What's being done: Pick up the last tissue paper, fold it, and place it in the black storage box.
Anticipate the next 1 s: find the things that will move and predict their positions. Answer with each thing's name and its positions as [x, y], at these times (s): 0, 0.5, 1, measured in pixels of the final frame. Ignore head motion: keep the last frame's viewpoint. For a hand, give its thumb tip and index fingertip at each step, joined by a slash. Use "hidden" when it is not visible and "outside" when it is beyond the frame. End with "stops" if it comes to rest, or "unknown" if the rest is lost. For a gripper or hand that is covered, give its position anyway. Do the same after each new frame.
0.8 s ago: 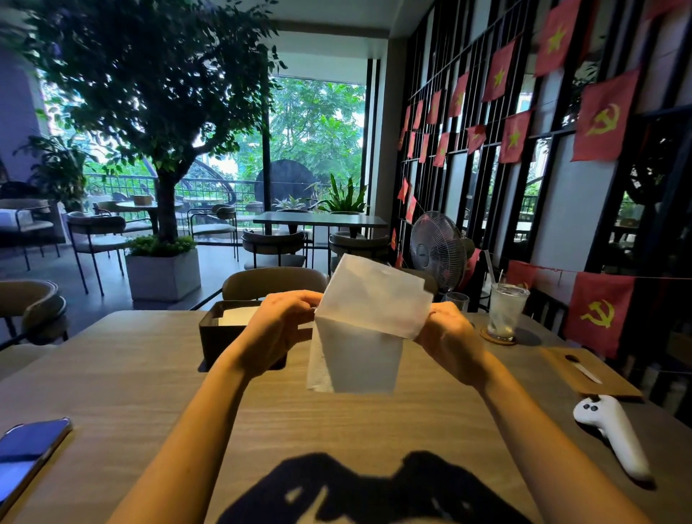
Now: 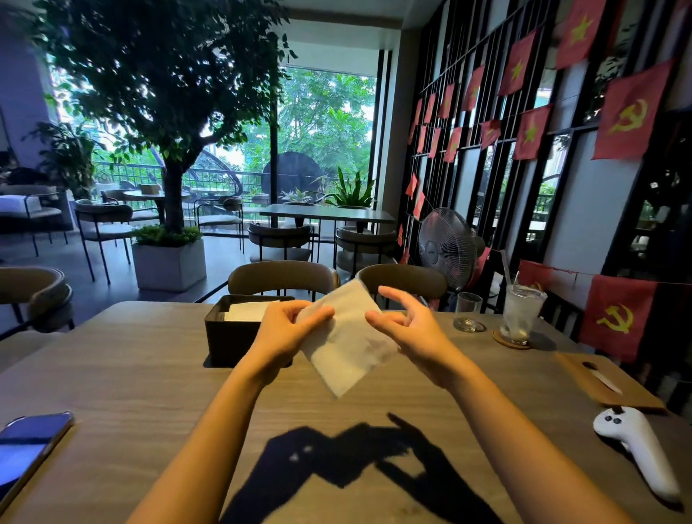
white tissue paper: [346, 338] [277, 303] [256, 306]
left hand: [329, 307]/[331, 315] [252, 291]/[247, 281] [232, 300]/[244, 301]
right hand: [363, 318]/[368, 296] [299, 302]/[299, 306] [281, 303]/[280, 307]

